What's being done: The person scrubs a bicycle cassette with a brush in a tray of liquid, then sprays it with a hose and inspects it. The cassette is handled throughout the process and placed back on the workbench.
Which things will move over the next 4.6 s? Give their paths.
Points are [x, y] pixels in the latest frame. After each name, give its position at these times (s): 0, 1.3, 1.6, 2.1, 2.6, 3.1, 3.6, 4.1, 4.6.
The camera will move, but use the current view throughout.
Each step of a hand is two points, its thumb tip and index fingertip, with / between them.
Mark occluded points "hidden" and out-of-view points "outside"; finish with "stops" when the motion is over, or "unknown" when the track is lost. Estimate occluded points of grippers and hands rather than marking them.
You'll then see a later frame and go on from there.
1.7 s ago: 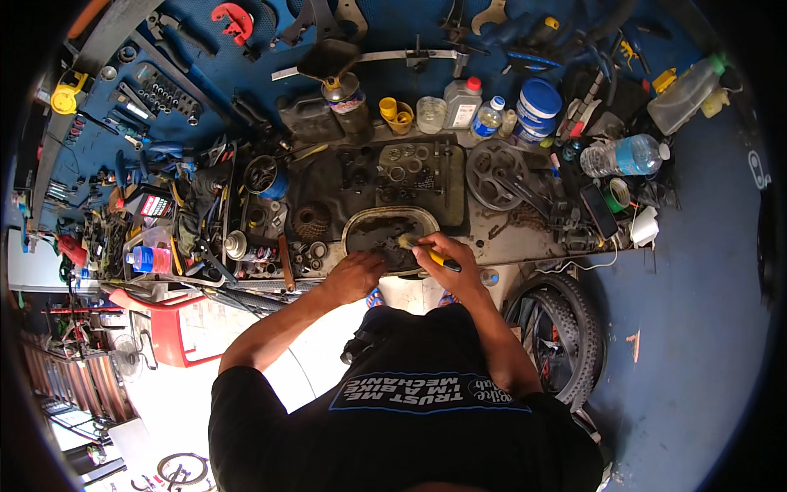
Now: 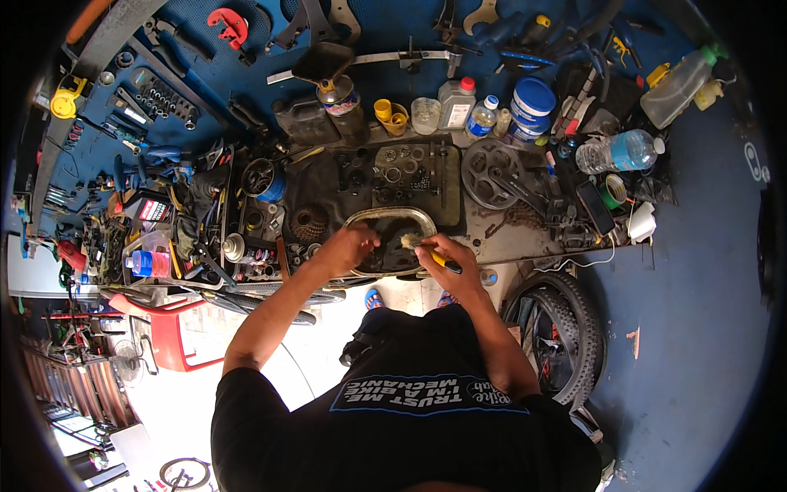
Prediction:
yellow-handled brush: [433, 255] [444, 252] [437, 242] [446, 233] [447, 235] [441, 234] [438, 236] [431, 243] [429, 245]
left hand: [369, 252]/[375, 245] [379, 220]/[381, 203] [394, 263]/[371, 232] [432, 261]/[406, 222] [430, 276]/[422, 243] [389, 278]/[374, 262] [368, 246]/[359, 235] [307, 210]/[301, 205] [309, 217]/[302, 201]
right hand: [420, 252]/[425, 244] [432, 250]/[438, 245] [424, 239]/[429, 232] [431, 227]/[435, 220] [431, 228]/[435, 221] [426, 227]/[432, 222] [423, 231]/[427, 226] [415, 241]/[420, 233] [414, 243]/[421, 234]

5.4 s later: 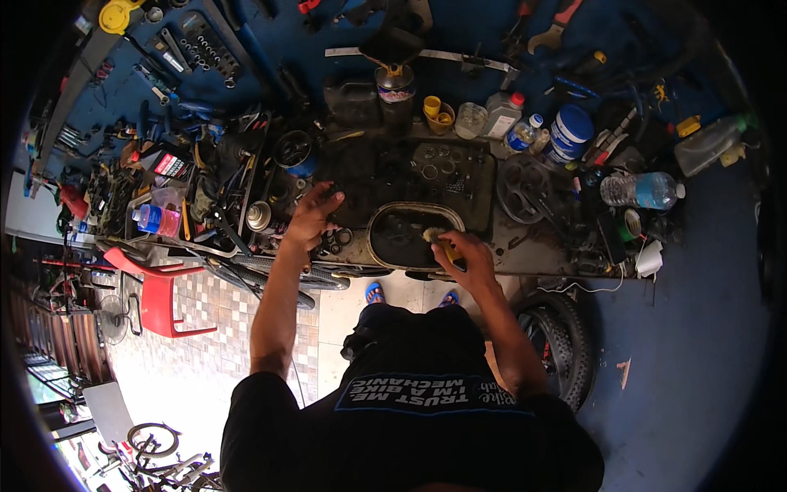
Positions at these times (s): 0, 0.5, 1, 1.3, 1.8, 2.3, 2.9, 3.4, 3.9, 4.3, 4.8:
yellow-handled brush: [446, 247] [444, 249] [457, 233] [456, 224] [465, 242] [452, 250] [416, 248] [442, 237] [433, 230] [429, 239] [457, 236]
dirty bicycle cassette: [328, 202] [397, 222] [400, 212] [404, 211] [391, 207] [386, 218] [388, 232] [394, 199] [403, 209] [401, 214] [394, 217]
left hand: [342, 195]/[336, 187] [404, 208]/[392, 199] [403, 210]/[394, 192] [412, 212]/[403, 191] [375, 194]/[382, 189] [372, 216]/[375, 200] [385, 198]/[387, 213] [377, 182]/[381, 182] [381, 193]/[388, 188] [384, 197]/[387, 191] [377, 199]/[386, 195]
right hand: [435, 249]/[442, 241] [436, 244]/[440, 233] [443, 223]/[448, 223] [444, 213]/[442, 222] [450, 235]/[446, 229] [438, 253]/[445, 244] [406, 247]/[410, 236] [431, 233]/[440, 230] [419, 221]/[425, 227] [414, 238]/[423, 232] [441, 232]/[443, 224]

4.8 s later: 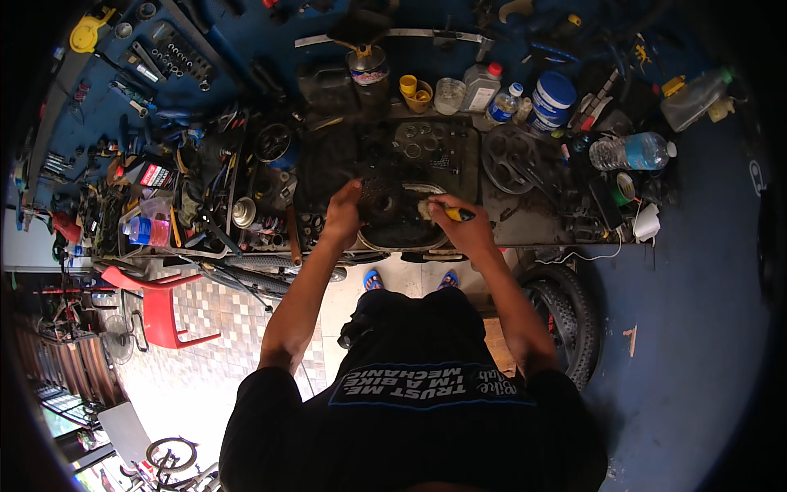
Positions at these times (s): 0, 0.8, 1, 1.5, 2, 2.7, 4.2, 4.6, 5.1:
yellow-handled brush: [446, 212] [441, 200] [428, 200] [437, 199] [422, 204] [444, 199] [414, 211] [433, 201] [422, 204]
left hand: [362, 183]/[371, 179] [385, 212]/[369, 182] [385, 211]/[368, 183] [389, 218]/[372, 192] [391, 222]/[379, 188] [396, 221]/[385, 188] stops
right hand: [430, 209]/[431, 202] [424, 191]/[431, 202] [418, 188]/[423, 203] [420, 189]/[429, 202] [407, 198]/[417, 202] [422, 191]/[427, 203] [399, 201]/[405, 198] [410, 192]/[422, 201] [405, 190]/[418, 198]

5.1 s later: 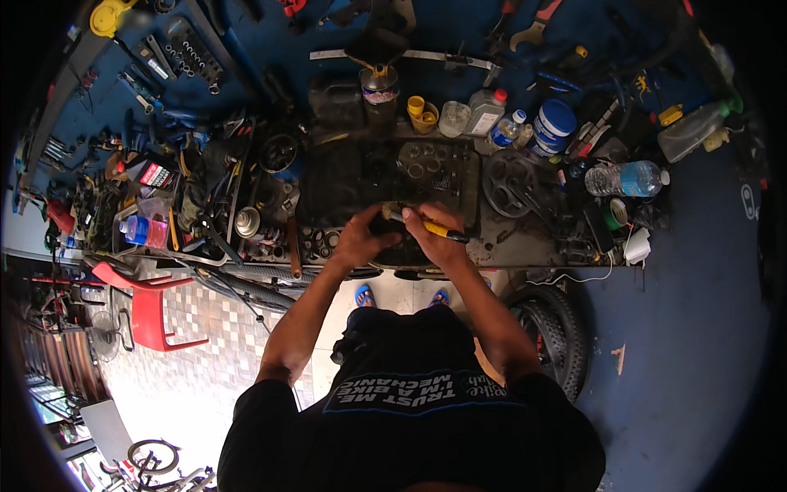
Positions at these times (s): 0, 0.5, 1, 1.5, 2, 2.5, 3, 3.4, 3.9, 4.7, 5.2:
yellow-handled brush: [425, 225] [435, 223] [451, 226] [448, 219] [432, 218] [436, 222] [449, 223] [444, 242] [440, 226] [448, 236] [448, 239]
left hand: [398, 241]/[390, 210] [401, 240]/[392, 207] [383, 224]/[377, 198] [392, 232]/[386, 209] [402, 238]/[395, 211] [401, 235]/[393, 204] [397, 233]/[393, 206] [389, 229]/[387, 201] [388, 232]/[382, 201] [385, 222]/[380, 199] [384, 229]/[375, 202]
right hand: [411, 210]/[422, 219] [419, 209]/[426, 218] [435, 219]/[436, 222] [424, 210]/[436, 223] [414, 205]/[426, 222] [420, 207]/[431, 225] [430, 212]/[443, 226] [430, 239]/[439, 236] [417, 225]/[418, 221] [431, 233]/[430, 226] [431, 236]/[437, 235]

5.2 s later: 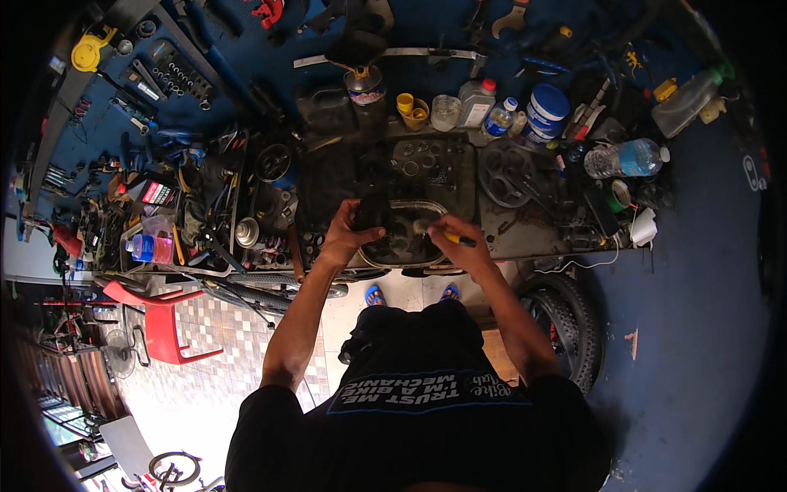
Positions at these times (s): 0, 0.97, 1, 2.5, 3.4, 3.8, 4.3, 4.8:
yellow-handled brush: [445, 234] [436, 214] [438, 214] [416, 220] [422, 216] [444, 218] [445, 226] [426, 214]
dirty bicycle cassette: [371, 215] [380, 218] [378, 218] [381, 223] [387, 223] [380, 209] [379, 212] [373, 222]
left hand: [381, 229]/[371, 203] [385, 235]/[378, 205] [386, 234]/[379, 204] [396, 235]/[384, 208] [402, 235]/[392, 205] [389, 222]/[376, 195] [386, 229]/[379, 202] [381, 238]/[376, 212]
right hand: [428, 232]/[435, 231] [422, 208]/[426, 217] [422, 207]/[427, 218] [398, 212]/[407, 218] [405, 206]/[414, 214] [430, 210]/[436, 220] [431, 224]/[439, 226] [405, 210]/[412, 213]

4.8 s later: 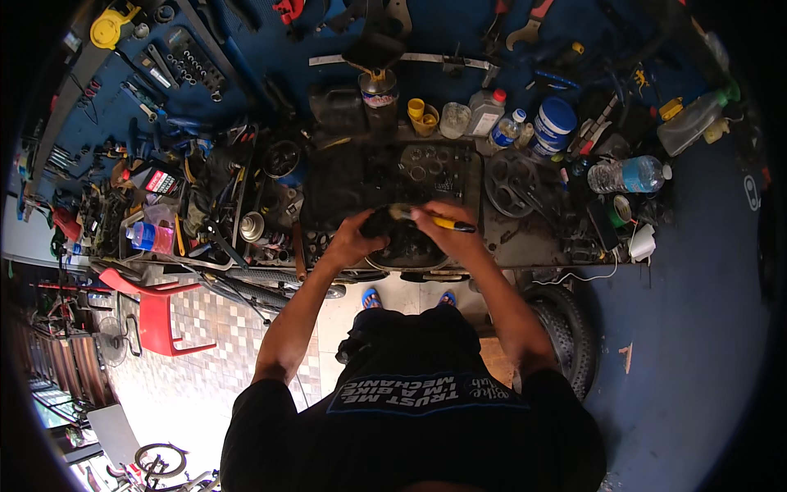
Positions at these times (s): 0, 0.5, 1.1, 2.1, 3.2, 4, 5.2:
yellow-handled brush: [433, 219] [432, 220] [451, 227] [435, 222] [450, 248] [450, 216] [456, 232]
dirty bicycle cassette: [379, 224] [384, 225] [385, 213] [382, 220] [391, 213] [387, 217] [390, 221]
left hand: [386, 240]/[383, 213] [393, 241]/[390, 215] [380, 229]/[378, 199] [395, 235]/[387, 202] [388, 224]/[387, 197] [392, 231]/[387, 206] [397, 237]/[393, 208]
right hand: [413, 213]/[419, 216] [414, 214]/[418, 212] [438, 220]/[434, 225] [416, 212]/[425, 218] [440, 245]/[446, 238] [431, 208]/[438, 218] [442, 226]/[448, 232]

